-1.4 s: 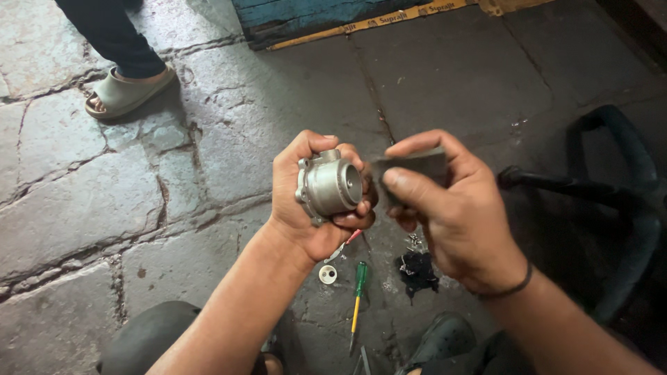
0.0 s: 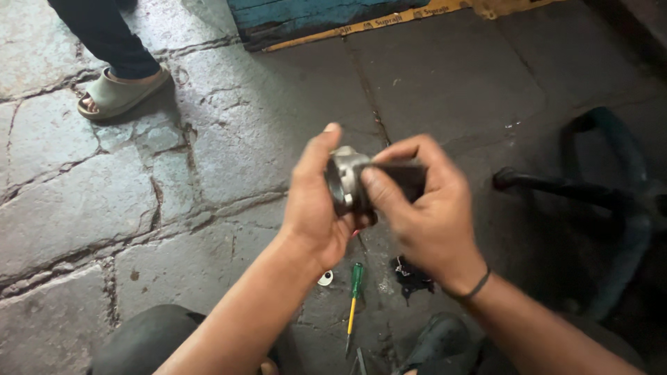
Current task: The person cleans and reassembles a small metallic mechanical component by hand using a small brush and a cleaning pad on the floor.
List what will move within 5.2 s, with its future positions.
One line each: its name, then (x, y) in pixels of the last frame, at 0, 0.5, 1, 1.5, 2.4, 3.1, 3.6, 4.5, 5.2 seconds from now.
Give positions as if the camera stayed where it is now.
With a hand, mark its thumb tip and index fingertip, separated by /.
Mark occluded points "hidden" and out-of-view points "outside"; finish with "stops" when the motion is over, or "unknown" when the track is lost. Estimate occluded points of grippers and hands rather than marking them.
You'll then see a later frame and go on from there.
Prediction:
silver cylindrical metal housing: (349, 181) (343, 185) (351, 184) (359, 182) (360, 184) (348, 189) (347, 177) (315, 165) (338, 184)
dark folded sandpaper pad: (400, 179) (387, 193) (397, 186) (400, 173) (420, 159) (389, 187) (388, 204) (404, 177) (416, 157)
left hand: (326, 131)/(354, 160) (333, 141)/(350, 171) (328, 135)/(352, 168) (332, 138)/(355, 168) (339, 127)/(363, 160) (338, 142)/(355, 160) (320, 136)/(347, 156) (281, 116)/(319, 140) (324, 136)/(345, 151)
right hand: (368, 175)/(377, 163) (358, 185)/(369, 181) (369, 174)/(379, 171) (372, 164)/(384, 161) (402, 156)/(412, 125) (368, 188)/(366, 169) (359, 198)/(360, 189) (378, 177)/(379, 169) (414, 153)/(400, 152)

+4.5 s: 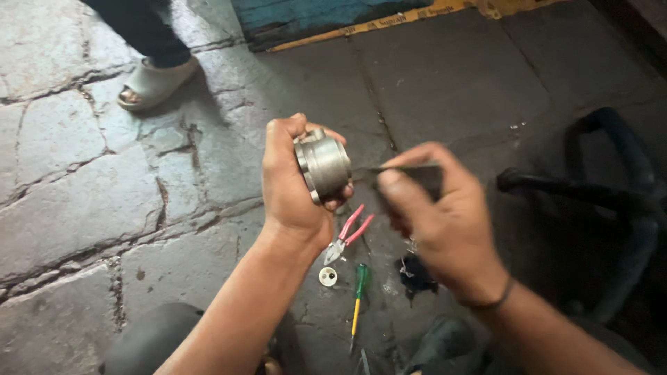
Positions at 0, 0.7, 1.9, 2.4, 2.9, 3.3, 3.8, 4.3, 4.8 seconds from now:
silver cylindrical metal housing: (324, 167) (347, 186) (289, 165) (351, 181) hidden hidden hidden (280, 149) (336, 188)
dark folded sandpaper pad: (413, 180) (424, 161) (424, 173) (400, 195) (418, 181) (434, 175) (413, 188) (427, 202) (426, 175)
left hand: (292, 119)/(329, 142) (333, 139)/(354, 154) (284, 95)/(270, 110) (389, 171)/(380, 171) (304, 132)/(290, 145) (274, 126)/(246, 110) (379, 179)/(372, 177) (305, 139)/(281, 140) (327, 115)/(352, 161)
right hand: (386, 179)/(388, 172) (423, 156)/(408, 155) (425, 182)/(418, 156) (400, 204)/(392, 195) (421, 185)/(419, 183) (435, 177)/(441, 175) (416, 193)/(416, 193) (431, 206)/(431, 205) (424, 170)/(418, 173)

